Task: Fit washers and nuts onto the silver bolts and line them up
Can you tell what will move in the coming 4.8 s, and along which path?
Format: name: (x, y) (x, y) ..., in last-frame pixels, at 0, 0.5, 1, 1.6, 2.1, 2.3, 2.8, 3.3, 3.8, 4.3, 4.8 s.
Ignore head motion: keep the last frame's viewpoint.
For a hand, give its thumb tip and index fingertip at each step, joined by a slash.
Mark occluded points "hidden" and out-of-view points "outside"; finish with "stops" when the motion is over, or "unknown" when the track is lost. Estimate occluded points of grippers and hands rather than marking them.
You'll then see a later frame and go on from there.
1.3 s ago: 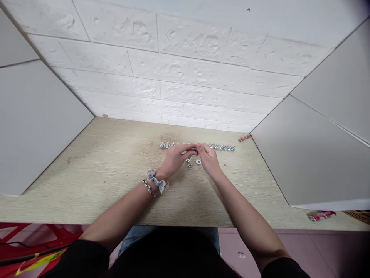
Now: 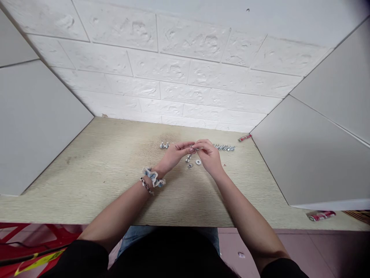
right hand: (197, 149)/(191, 149) (201, 144)/(196, 142) (194, 146)/(193, 152) (200, 148)/(193, 146) (198, 143)/(198, 153) (196, 144)/(197, 156) (197, 149)/(191, 147) (199, 143)/(197, 155) (194, 149)/(193, 146) (199, 144)/(194, 153) (195, 145)/(194, 149)

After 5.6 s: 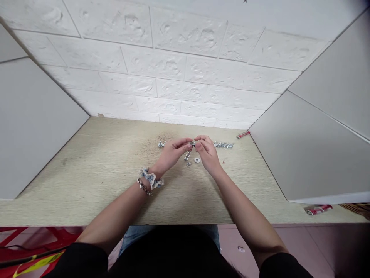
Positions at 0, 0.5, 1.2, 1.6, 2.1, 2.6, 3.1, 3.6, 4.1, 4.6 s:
right hand: (196, 143)/(194, 152) (195, 143)/(193, 152) (197, 143)/(198, 150) (194, 145)/(192, 150) (196, 142)/(193, 153) (197, 142)/(196, 149) (199, 150)/(196, 143) (196, 140)/(197, 154) (194, 143)/(194, 144) (193, 146)/(194, 144)

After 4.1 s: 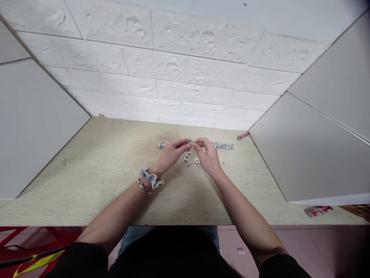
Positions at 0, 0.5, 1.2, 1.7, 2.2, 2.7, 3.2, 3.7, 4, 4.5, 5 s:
right hand: (194, 144)/(194, 144) (193, 147)/(194, 145) (198, 141)/(198, 153) (193, 145)/(192, 143) (194, 147)/(192, 142) (197, 149)/(195, 148) (196, 144)/(201, 148) (197, 141)/(198, 153) (194, 144)/(193, 144) (193, 150)/(190, 145) (196, 149)/(194, 142)

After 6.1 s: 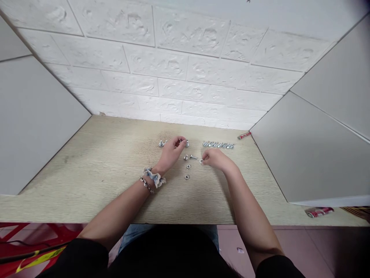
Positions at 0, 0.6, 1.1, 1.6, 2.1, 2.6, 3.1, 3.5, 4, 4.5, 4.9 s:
flat silver washer: (202, 161) hidden hidden (200, 160) (210, 163) (209, 162) stops
right hand: (204, 163)/(203, 162) (197, 159)/(196, 160) (195, 154)/(194, 154) (200, 161)/(199, 158) (208, 160)/(208, 159) (211, 165)/(210, 163) (210, 162)/(210, 160) (211, 161)/(209, 159) (205, 153)/(204, 150) (197, 168)/(194, 170) (193, 168)/(191, 172)

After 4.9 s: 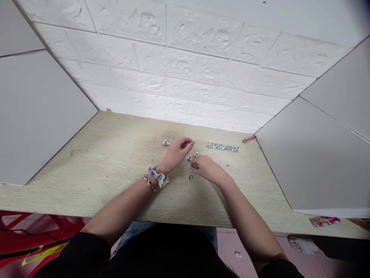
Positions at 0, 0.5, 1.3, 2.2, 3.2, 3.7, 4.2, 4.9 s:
silver hex nut: (190, 178) (190, 178) (190, 178) (190, 178) (191, 177) (195, 167) (196, 166) (193, 167)
right hand: (196, 168)/(194, 173) (195, 168)/(194, 172) (195, 168)/(192, 171) (193, 173)/(192, 176) (193, 179)/(192, 182) (197, 169)/(195, 173) (194, 169)/(195, 171) (195, 157)/(195, 156)

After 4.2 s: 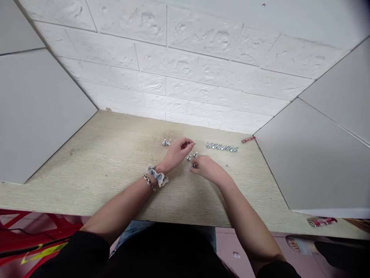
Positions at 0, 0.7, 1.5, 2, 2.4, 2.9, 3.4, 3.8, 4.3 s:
left hand: (193, 145)/(193, 146) (191, 141)/(191, 143) (181, 131)/(182, 133) (178, 128)/(179, 130) (178, 128)/(179, 130) (179, 129)/(180, 131) stops
right hand: (193, 169)/(195, 171) (195, 157)/(194, 156) (194, 153)/(191, 153) (191, 156)/(188, 156) (191, 156)/(188, 157) (190, 157)/(188, 155) (195, 157)/(193, 157) (193, 159)/(191, 160) (190, 161)/(191, 161)

